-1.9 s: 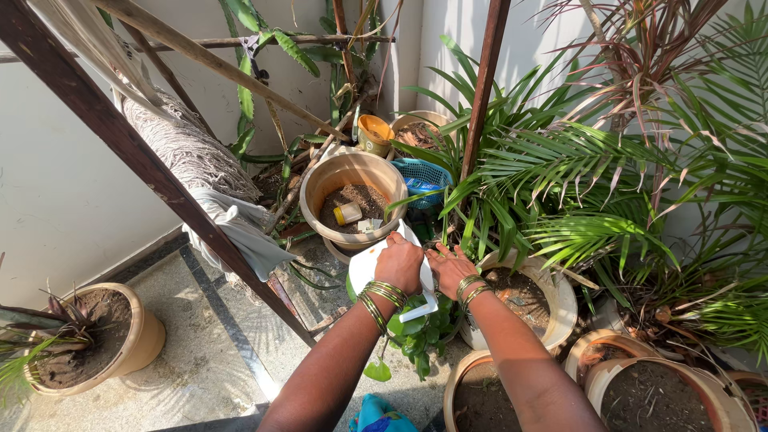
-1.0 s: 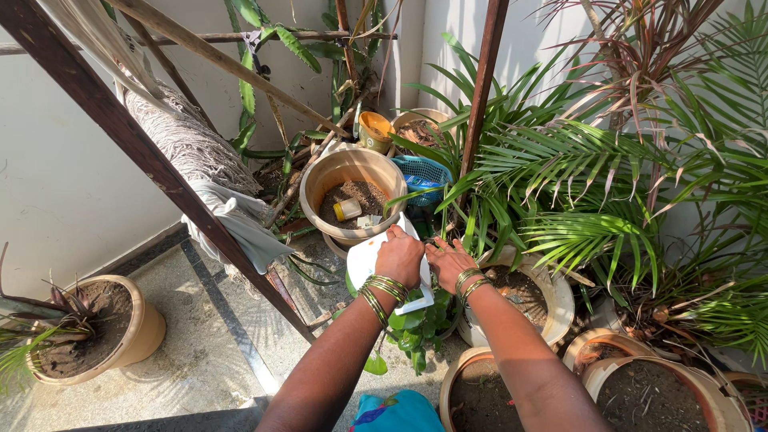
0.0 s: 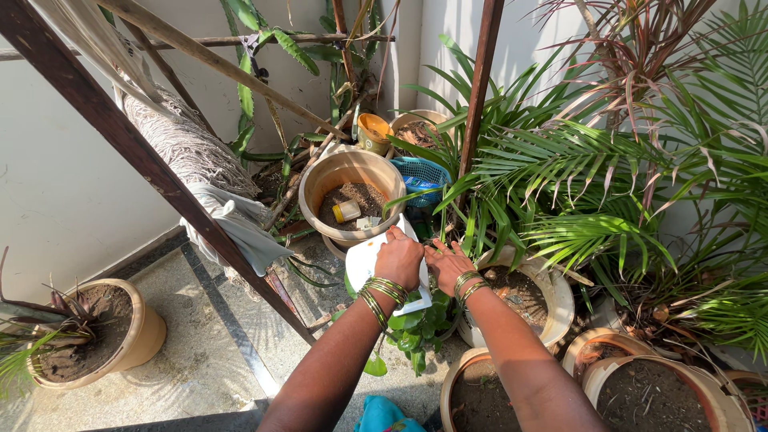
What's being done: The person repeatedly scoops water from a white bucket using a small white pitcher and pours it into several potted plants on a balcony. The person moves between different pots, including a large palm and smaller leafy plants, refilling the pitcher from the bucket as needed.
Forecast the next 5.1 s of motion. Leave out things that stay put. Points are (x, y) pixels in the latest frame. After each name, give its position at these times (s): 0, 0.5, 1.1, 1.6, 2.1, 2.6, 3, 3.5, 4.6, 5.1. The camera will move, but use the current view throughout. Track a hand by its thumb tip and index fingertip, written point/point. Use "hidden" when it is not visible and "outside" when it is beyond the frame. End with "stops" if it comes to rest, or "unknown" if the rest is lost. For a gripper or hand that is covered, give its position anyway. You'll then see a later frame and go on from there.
left hand: (406, 269)/(406, 254) (406, 267)/(405, 253) (407, 267)/(408, 252) (409, 265)/(411, 250) (410, 265)/(411, 249) stops

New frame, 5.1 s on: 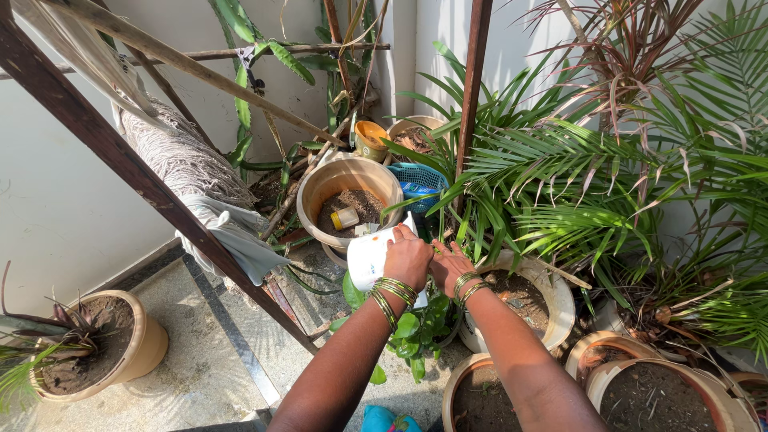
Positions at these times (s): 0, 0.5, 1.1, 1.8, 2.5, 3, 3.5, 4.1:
small white plastic pitcher: (385, 259) (385, 257) (385, 254) (385, 251) (385, 246) (385, 243) stops
left hand: (415, 267)/(416, 250) (415, 266)/(415, 246) (416, 265)/(418, 246) (421, 258)/(419, 241) (422, 259)/(418, 235) (425, 252)/(418, 230) stops
right hand: (446, 277)/(428, 267) (445, 280)/(432, 270) (440, 277)/(431, 265) (434, 274)/(421, 257) (423, 275)/(418, 255) stops

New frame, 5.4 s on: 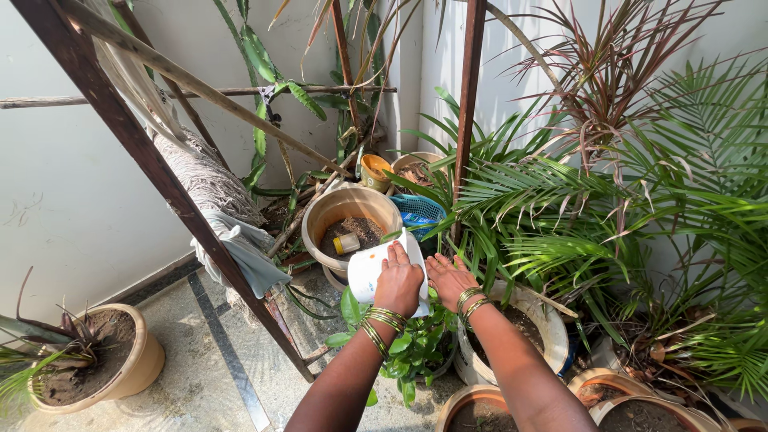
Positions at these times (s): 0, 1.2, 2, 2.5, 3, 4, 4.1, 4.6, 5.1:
small white plastic pitcher: (386, 271) (432, 284) (490, 324) (577, 367) outside outside outside outside outside
left hand: (410, 284)/(405, 271) (458, 316)/(440, 282) (516, 358)/(503, 322) (609, 415)/(590, 368) outside outside outside outside outside
right hand: (431, 282)/(426, 263) (483, 286)/(470, 256) (549, 337)/(535, 296) (633, 381)/(617, 339) outside/(741, 406) outside outside outside outside

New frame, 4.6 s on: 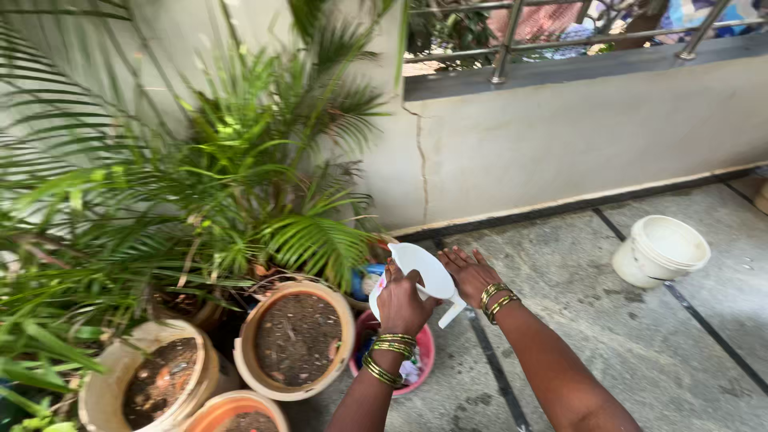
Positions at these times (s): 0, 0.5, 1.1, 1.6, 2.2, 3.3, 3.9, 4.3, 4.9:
small white plastic pitcher: (414, 280) (508, 250) (578, 206) (608, 186) (689, 176) (765, 153) outside (761, 162) (714, 180)
left hand: (438, 302)/(420, 283) (530, 275)/(509, 256) (599, 228)/(580, 211) (630, 207)/(613, 191) (715, 194)/(697, 179) outside outside outside/(767, 166) (732, 191)/(720, 185)
right hand: (458, 278)/(441, 254) (541, 252)/(526, 230) (606, 222)/(591, 201) (629, 206)/(618, 188) (704, 198)/(688, 181) outside/(758, 159) outside/(750, 161) (755, 181)/(736, 166) (727, 193)/(709, 184)

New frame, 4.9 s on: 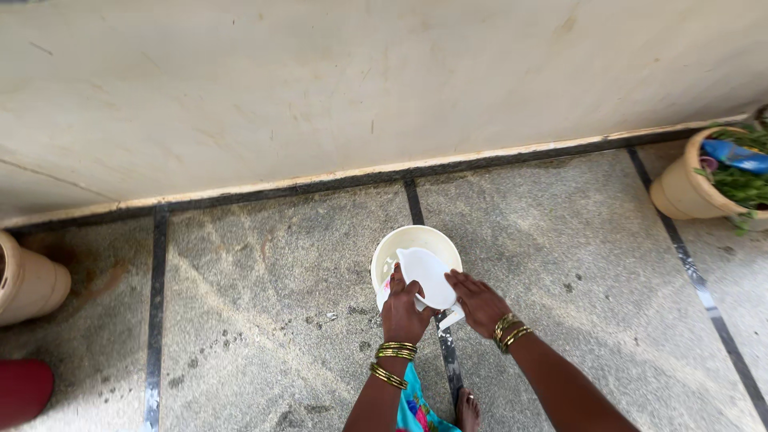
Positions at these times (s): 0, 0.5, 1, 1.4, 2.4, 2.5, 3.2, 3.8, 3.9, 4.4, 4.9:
small white plastic pitcher: (421, 282) (415, 281) (423, 282) (416, 287) (422, 295) (424, 296) (428, 287) (418, 276) (412, 272) (368, 280) (241, 333)
left hand: (437, 309)/(420, 297) (425, 304)/(413, 293) (421, 313)/(414, 280) (421, 313)/(411, 288) (426, 321)/(417, 297) (427, 322)/(418, 297) (428, 321)/(419, 295) (429, 306)/(404, 273) (424, 305)/(395, 272) (393, 312)/(366, 297) (296, 356)/(250, 370)
right hand: (460, 298)/(447, 273) (439, 305)/(428, 294) (435, 301)/(429, 297) (425, 303)/(425, 301) (432, 298)/(436, 297) (433, 300)/(437, 298) (433, 306)/(434, 301) (432, 299)/(429, 298) (427, 296)/(424, 294) (398, 303)/(390, 300) (298, 330)/(270, 332)

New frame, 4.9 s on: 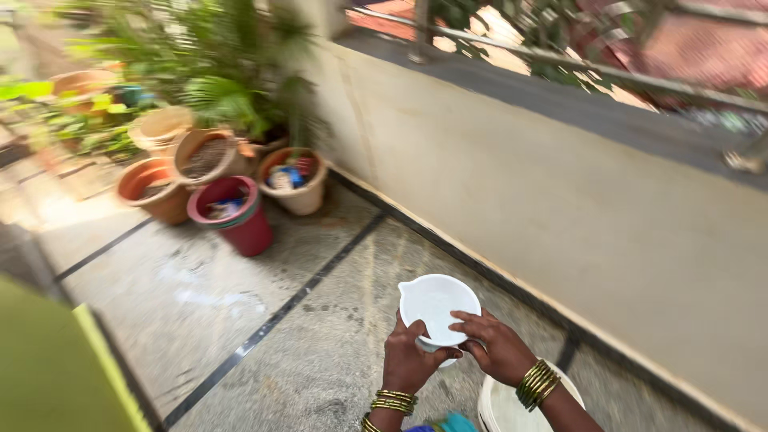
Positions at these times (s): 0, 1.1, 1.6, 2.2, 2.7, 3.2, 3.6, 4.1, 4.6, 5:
small white plastic pitcher: (439, 312) (205, 273) (160, 215) (103, 160) (57, 133) (63, 100) (66, 77) (54, 55) (79, 45) (103, 33)
left hand: (462, 356)/(429, 337) (232, 302)/(198, 291) (184, 235)/(156, 230) (128, 173)/(102, 178) (75, 146)/(54, 147) (77, 111)/(59, 113) (80, 87)/(64, 87) (60, 66)/(51, 62) (84, 56)/(75, 55) (106, 44)/(97, 41)
right hand: (469, 345)/(452, 329) (284, 244)/(273, 226) (240, 205)/(230, 186) (181, 167)/(170, 152) (139, 141)/(128, 129) (149, 116)/(136, 104) (150, 99)/(142, 91) (137, 75)/(135, 67) (159, 66)/(159, 59) (180, 55)/(179, 49)

